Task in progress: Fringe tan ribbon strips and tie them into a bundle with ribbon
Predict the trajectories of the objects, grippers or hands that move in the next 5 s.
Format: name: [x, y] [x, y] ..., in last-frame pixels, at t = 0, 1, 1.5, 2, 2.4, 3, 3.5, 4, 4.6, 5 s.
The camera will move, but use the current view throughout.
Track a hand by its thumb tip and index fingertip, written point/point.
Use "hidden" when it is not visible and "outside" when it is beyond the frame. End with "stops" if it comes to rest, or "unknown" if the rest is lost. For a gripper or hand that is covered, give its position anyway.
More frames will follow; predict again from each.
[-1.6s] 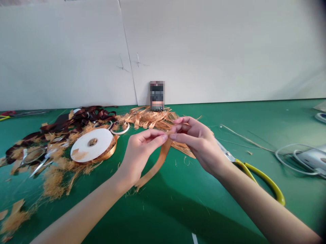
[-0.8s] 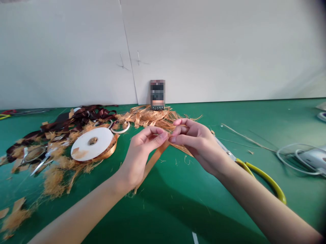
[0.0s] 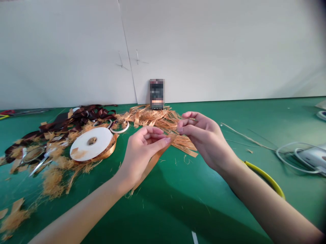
tan ribbon strip: [153, 161] [156, 161] [151, 161] [151, 159] [148, 157] [146, 160] [147, 159] [150, 161] [158, 162] [157, 161]
left hand: [172, 137]/[163, 134] [170, 136]/[161, 135] [169, 135]/[165, 133] [163, 128]/[160, 132] [165, 133]/[161, 133] [170, 138]/[163, 133] [167, 137]/[160, 133] [169, 138]/[162, 134] [166, 135]/[162, 137] [166, 133]/[161, 134]
right hand: [177, 129]/[184, 118] [180, 125]/[189, 115] [168, 137]/[172, 124] [168, 136]/[170, 122] [171, 133]/[172, 123] [170, 134]/[173, 123] [173, 129]/[178, 119] [171, 131]/[176, 121] [168, 136]/[171, 123] [169, 135]/[172, 122]

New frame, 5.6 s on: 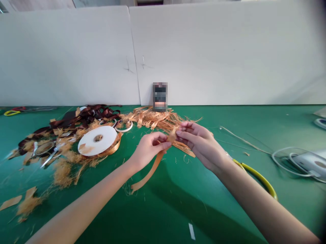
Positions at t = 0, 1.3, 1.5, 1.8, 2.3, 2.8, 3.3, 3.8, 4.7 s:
tan ribbon strip: [158, 159] [167, 160] [163, 163] [177, 163] [187, 157] [189, 152] [178, 155] [175, 153] [170, 158]
left hand: [173, 144]/[171, 145] [173, 132]/[170, 133] [173, 131]/[170, 133] [171, 130]/[169, 132] [169, 131]/[167, 132] [162, 129]/[168, 134] [170, 131]/[168, 134] [164, 124]/[161, 128] [172, 134]/[169, 137]
right hand: [178, 131]/[183, 127] [166, 143]/[167, 150] [164, 143]/[163, 146] [169, 137]/[170, 145] [168, 134]/[167, 145] [170, 139]/[165, 141] [168, 135]/[169, 147] [168, 130]/[168, 138] [170, 131]/[169, 133]

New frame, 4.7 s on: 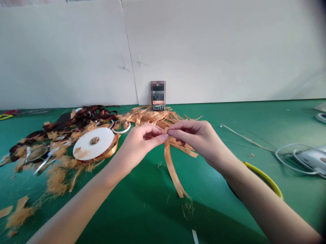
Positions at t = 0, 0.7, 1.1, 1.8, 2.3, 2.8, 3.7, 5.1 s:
tan ribbon strip: [169, 161] [169, 162] [157, 158] [156, 157] [151, 166] [170, 136] [177, 130] [170, 158]
left hand: [171, 135]/[168, 138] [170, 137]/[165, 128] [169, 134]/[163, 127] [170, 135]/[164, 128] [173, 142]/[167, 131] [173, 139]/[165, 129] [166, 139]/[165, 135] [175, 139]/[173, 135]
right hand: [169, 132]/[168, 134] [171, 131]/[169, 136] [175, 126]/[174, 132] [177, 125]/[177, 131] [172, 137]/[172, 120] [177, 124]/[182, 114] [218, 105]/[227, 101] [176, 136]/[174, 120]

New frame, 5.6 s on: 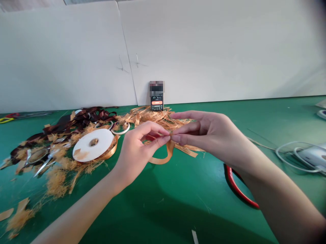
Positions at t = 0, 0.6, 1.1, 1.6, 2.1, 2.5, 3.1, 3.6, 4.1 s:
tan ribbon strip: [169, 157] [165, 160] [160, 159] [160, 162] [154, 155] [152, 158] [153, 156] [156, 163] [155, 161]
left hand: [171, 137]/[168, 138] [172, 138]/[167, 132] [167, 136]/[163, 138] [169, 135]/[161, 133] [172, 138]/[165, 134] [171, 136]/[165, 132] [171, 137]/[165, 134] [167, 134]/[163, 134] [169, 136]/[167, 133]
right hand: [173, 136]/[170, 118] [172, 134]/[173, 117] [167, 138]/[170, 121] [171, 132]/[173, 119] [176, 128]/[180, 114] [175, 123]/[179, 115] [174, 126]/[180, 115] [177, 130]/[180, 118] [182, 123]/[186, 115]

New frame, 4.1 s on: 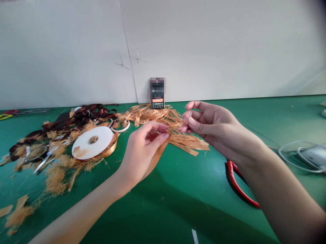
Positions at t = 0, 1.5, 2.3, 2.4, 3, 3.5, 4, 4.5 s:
tan ribbon strip: [155, 160] [154, 138] [150, 153] [153, 156] [154, 157] [155, 157] [160, 158] [154, 157]
left hand: [170, 133]/[168, 131] [161, 131]/[164, 128] [161, 126]/[156, 124] [161, 126]/[157, 123] [161, 124]/[159, 125] [165, 127]/[159, 120] [161, 124]/[160, 124] [167, 129]/[161, 124]
right hand: [184, 120]/[188, 111] [168, 133]/[165, 137] [160, 135]/[165, 119] [160, 135]/[165, 120] [160, 145]/[168, 131] [163, 133]/[173, 122] [164, 126]/[168, 130] [170, 122]/[172, 130]

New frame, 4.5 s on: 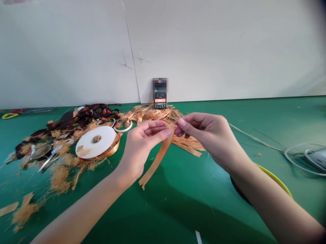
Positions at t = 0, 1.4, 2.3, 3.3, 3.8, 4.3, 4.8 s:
tan ribbon strip: [159, 157] [146, 179] [153, 162] [150, 154] [154, 155] [167, 160] [162, 158]
left hand: [172, 129]/[166, 125] [182, 149]/[179, 144] [169, 133]/[168, 130] [164, 122]/[160, 116] [163, 124]/[158, 117] [169, 126]/[164, 118] [166, 125]/[162, 121]
right hand: [175, 122]/[177, 130] [196, 114]/[201, 120] [171, 134]/[170, 135] [170, 127]/[175, 131] [169, 131]/[177, 124] [168, 133]/[176, 124] [174, 123]/[182, 119]

